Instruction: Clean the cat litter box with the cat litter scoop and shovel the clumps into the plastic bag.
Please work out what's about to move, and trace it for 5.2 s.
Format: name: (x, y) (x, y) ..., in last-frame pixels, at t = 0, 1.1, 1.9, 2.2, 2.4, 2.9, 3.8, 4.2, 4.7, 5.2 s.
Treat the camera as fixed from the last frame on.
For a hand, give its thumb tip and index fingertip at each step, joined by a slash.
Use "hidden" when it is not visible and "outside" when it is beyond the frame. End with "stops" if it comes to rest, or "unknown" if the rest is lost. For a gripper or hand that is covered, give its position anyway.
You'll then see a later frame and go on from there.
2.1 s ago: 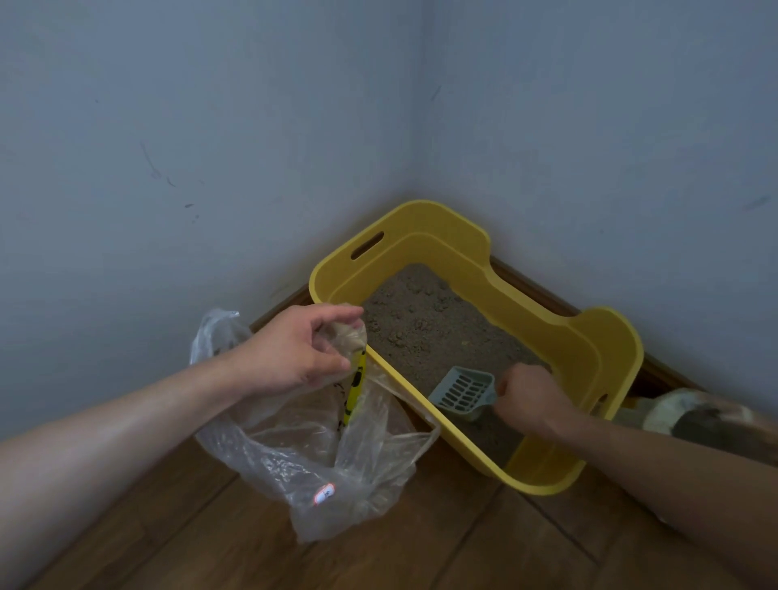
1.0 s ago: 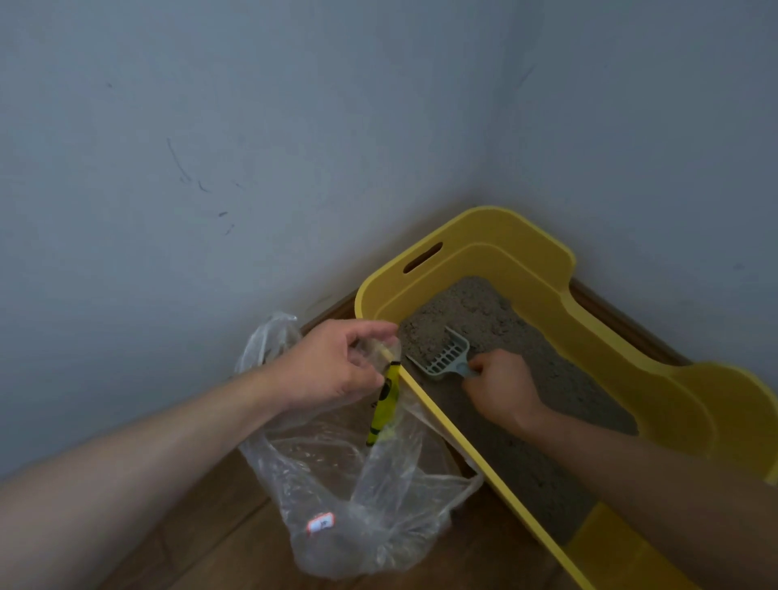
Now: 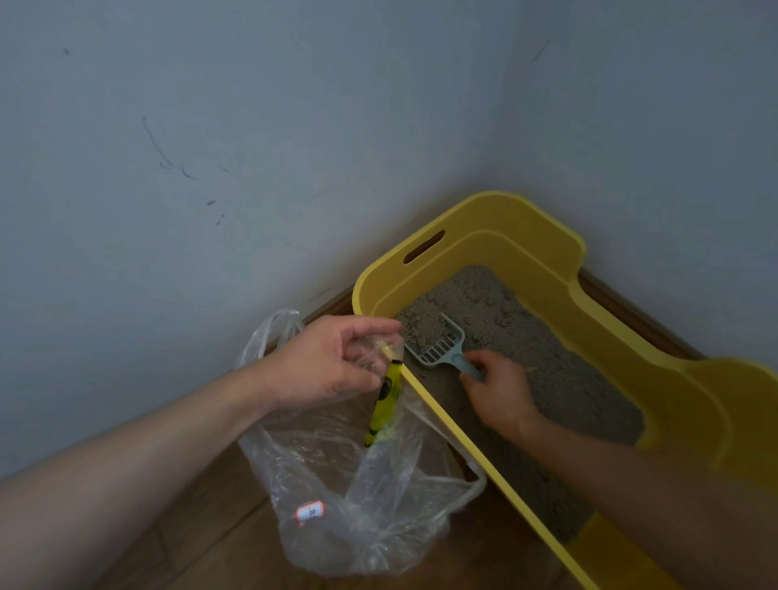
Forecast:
light blue litter scoop: (444, 347) (471, 356) (459, 401) (395, 478) (352, 485) (328, 456) (354, 447) (397, 416) (491, 371) (547, 390)
clear plastic bag with yellow smiley: (353, 453) (345, 469) (324, 472) (315, 469) (303, 471) (295, 495) (307, 459) (312, 454) (336, 449) (357, 441)
left hand: (379, 383)/(400, 325) (372, 395)/(398, 332) (333, 396)/(367, 329) (316, 398)/(359, 336) (306, 403)/(355, 344) (292, 409)/(348, 359) (303, 380)/(350, 326) (305, 376)/(350, 325) (358, 371)/(398, 328) (388, 363)/(431, 320)
right hand: (467, 370)/(463, 352) (506, 397)/(501, 372) (521, 442)/(511, 418) (468, 490)/(445, 463) (421, 481)/(397, 454) (388, 445)/(370, 445) (428, 464)/(413, 452) (468, 446)/(452, 416) (539, 415)/(531, 380) (591, 420)/(582, 404)

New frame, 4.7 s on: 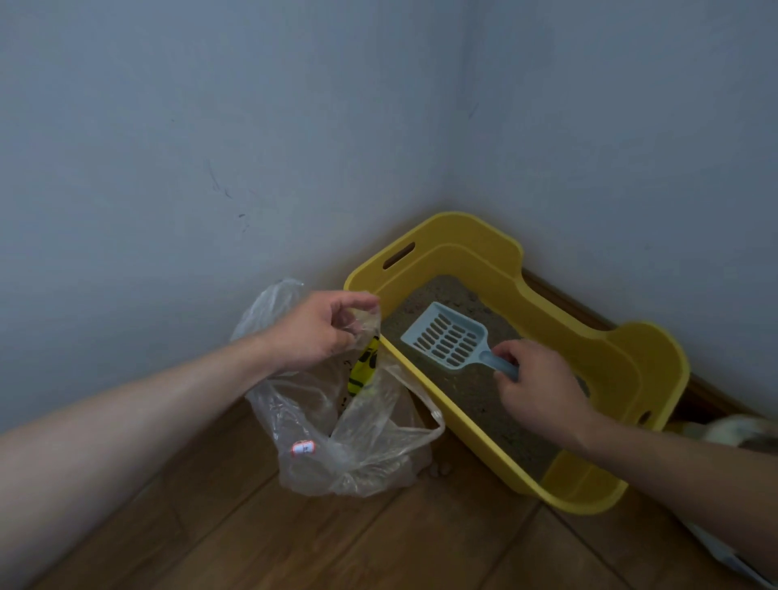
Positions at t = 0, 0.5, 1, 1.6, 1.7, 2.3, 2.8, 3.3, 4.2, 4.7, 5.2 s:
light blue litter scoop: (456, 341) (505, 362) (471, 341) (441, 323) (440, 323) (431, 320) (438, 316) (438, 319) (401, 377) (323, 404) (326, 397)
clear plastic bag with yellow smiley: (337, 399) (353, 394) (353, 392) (352, 393) (354, 394) (354, 392) (352, 391) (347, 389) (323, 408) (305, 423) (310, 416)
left hand: (352, 342)/(381, 302) (375, 337)/(405, 297) (372, 333)/(402, 295) (373, 333)/(399, 306) (372, 331)/(397, 305) (365, 329)/(396, 303) (359, 330)/(387, 294) (352, 333)/(385, 295) (307, 337)/(344, 301) (276, 350)/(330, 313) (287, 348)/(332, 305)
right hand: (494, 370)/(487, 346) (540, 381)/(534, 371) (497, 352)/(491, 350) (461, 338)/(456, 329) (460, 338)/(456, 321) (454, 337)/(450, 321) (469, 342)/(464, 324) (472, 346)/(466, 325) (457, 387)/(439, 368) (380, 391)/(361, 388) (382, 388)/(359, 386)

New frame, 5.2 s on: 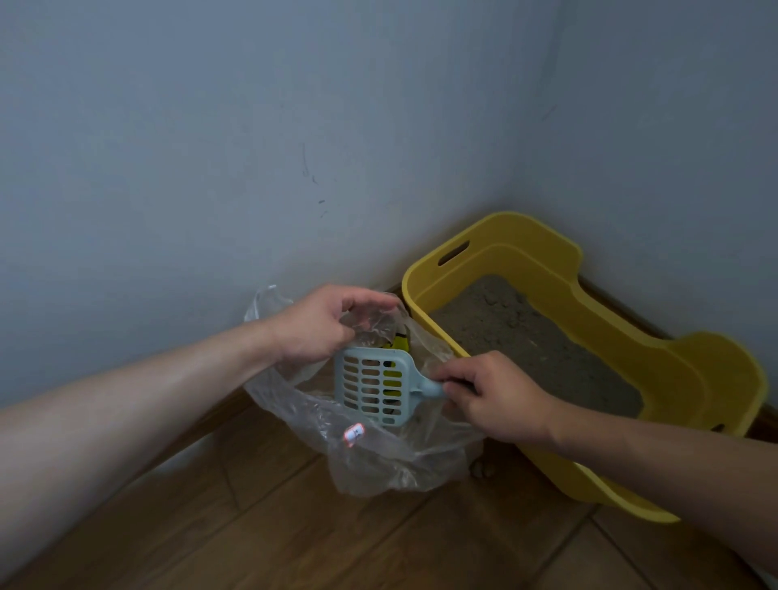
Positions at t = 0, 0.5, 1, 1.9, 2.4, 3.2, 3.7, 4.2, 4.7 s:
light blue litter scoop: (387, 386) (409, 380) (495, 329) (561, 346) (540, 328) (508, 305) (503, 301) (511, 314) (513, 321)
clear plastic bag with yellow smiley: (371, 401) (371, 395) (398, 388) (414, 385) (411, 386) (418, 384) (411, 383) (413, 381) (409, 386)
left hand: (353, 334)/(399, 297) (346, 326)/(393, 296) (395, 329)/(432, 295) (443, 329)/(477, 303) (446, 326)/(481, 313) (450, 334)/(488, 316) (447, 332)/(483, 313) (440, 324)/(473, 294) (430, 321)/(461, 285)
right hand: (442, 383)/(419, 378) (471, 386)/(462, 389) (540, 357)/(533, 332) (589, 356)/(590, 360) (566, 334)/(567, 342) (533, 319)/(525, 304) (536, 319)/(527, 305) (548, 339)/(540, 319) (554, 350)/(546, 327)

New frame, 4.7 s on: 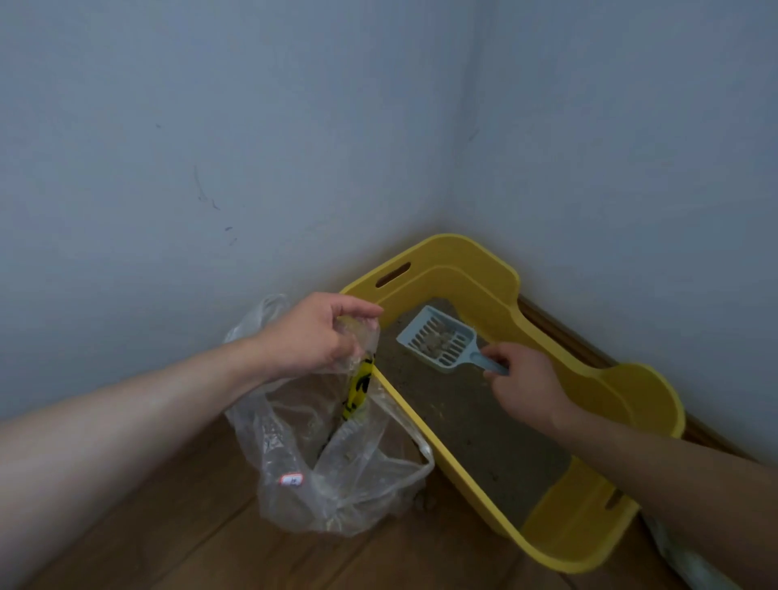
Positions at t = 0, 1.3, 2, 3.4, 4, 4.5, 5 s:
light blue litter scoop: (447, 342) (370, 426) (328, 421) (345, 413) (472, 383) (472, 387) (436, 355)
clear plastic bag with yellow smiley: (331, 426) (300, 439) (294, 444) (302, 438) (339, 433) stops
left hand: (353, 352)/(385, 312) (285, 370)/(334, 316) (278, 369)/(326, 314) (288, 354)/(333, 310) (351, 350)/(386, 311) (361, 355)/(389, 322) (362, 354)/(394, 324)
right hand: (487, 370)/(480, 347) (431, 435)/(410, 413) (391, 421)/(367, 420) (407, 422)/(391, 423) (515, 403)/(503, 381) (507, 404)/(497, 393) (463, 371)/(456, 369)

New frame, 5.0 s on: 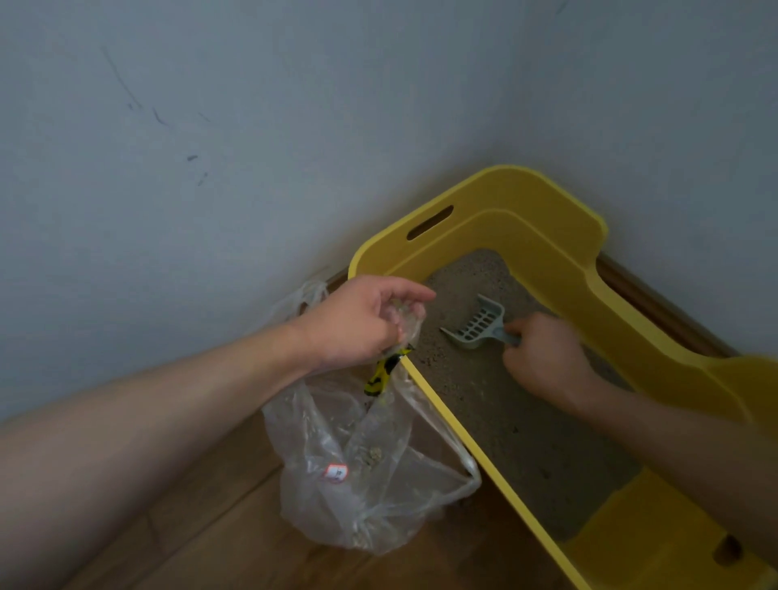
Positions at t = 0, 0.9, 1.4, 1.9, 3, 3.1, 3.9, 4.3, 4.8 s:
light blue litter scoop: (483, 326) (474, 310) (473, 307) (478, 310) (412, 418) (395, 436) (313, 421) (311, 419) (323, 431)
clear plastic bag with yellow smiley: (365, 432) (364, 430) (359, 431) (358, 434) (312, 449) (306, 454) (283, 462) (284, 454) (291, 447)
left hand: (391, 331)/(435, 294) (395, 336)/(438, 293) (384, 329)/(424, 278) (364, 336)/(416, 277) (276, 346)/(335, 285) (266, 352)/(332, 283) (230, 367)/(304, 291) (236, 366)/(304, 286) (249, 359)/(309, 281)
right hand: (517, 349)/(507, 344) (506, 339)/(501, 318) (511, 342)/(505, 318) (521, 352)/(514, 325) (497, 458)/(477, 433) (482, 471)/(455, 442) (391, 423)/(360, 417) (378, 410)/(352, 396) (399, 428)/(377, 431)

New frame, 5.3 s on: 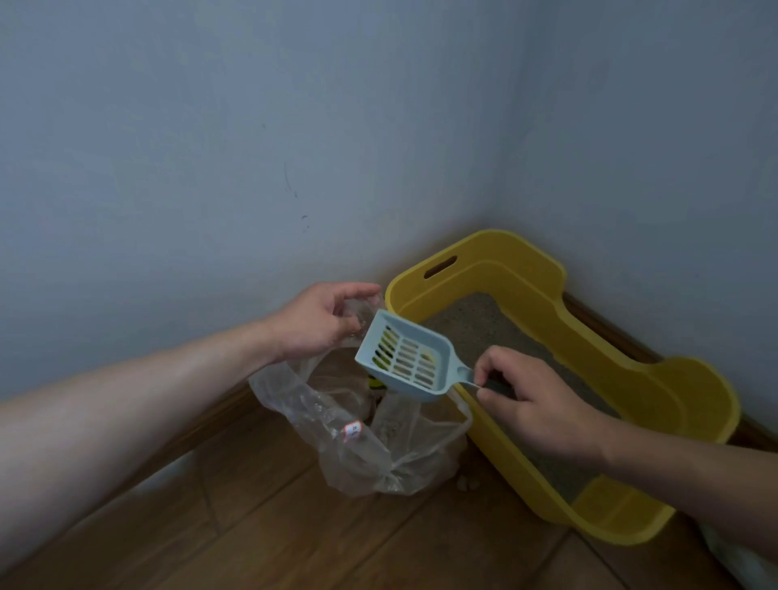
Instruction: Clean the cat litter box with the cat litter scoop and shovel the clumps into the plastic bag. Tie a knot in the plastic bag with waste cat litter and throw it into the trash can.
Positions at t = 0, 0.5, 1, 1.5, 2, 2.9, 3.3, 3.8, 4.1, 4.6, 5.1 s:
light blue litter scoop: (421, 361) (476, 321) (474, 316) (459, 317) (468, 332) (479, 338) (479, 338) (479, 338) hidden hidden hidden
clear plastic bag with yellow smiley: (365, 401) (380, 408) (392, 403) (399, 399) (396, 403) (387, 401) (357, 406) (332, 410) (331, 409) (320, 405) (315, 428)
left hand: (355, 322)/(379, 287) (386, 327)/(412, 290) (419, 334)/(438, 296) (431, 332)/(448, 298) (425, 336)/(440, 304) (409, 339)/(428, 296) (358, 345)/(386, 293) (306, 363)/(322, 291) (290, 389)/(284, 357) (305, 343)/(284, 352) (266, 391)/(329, 318)
right hand: (474, 390)/(477, 391) (507, 363)/(505, 361) (489, 352)/(488, 341) (456, 349)/(465, 334) (446, 362)/(455, 339) (440, 340)/(443, 319) (404, 383)/(415, 336) (416, 378)/(429, 398) (410, 351)/(424, 378) (397, 333)/(382, 325) (358, 330)/(350, 312)

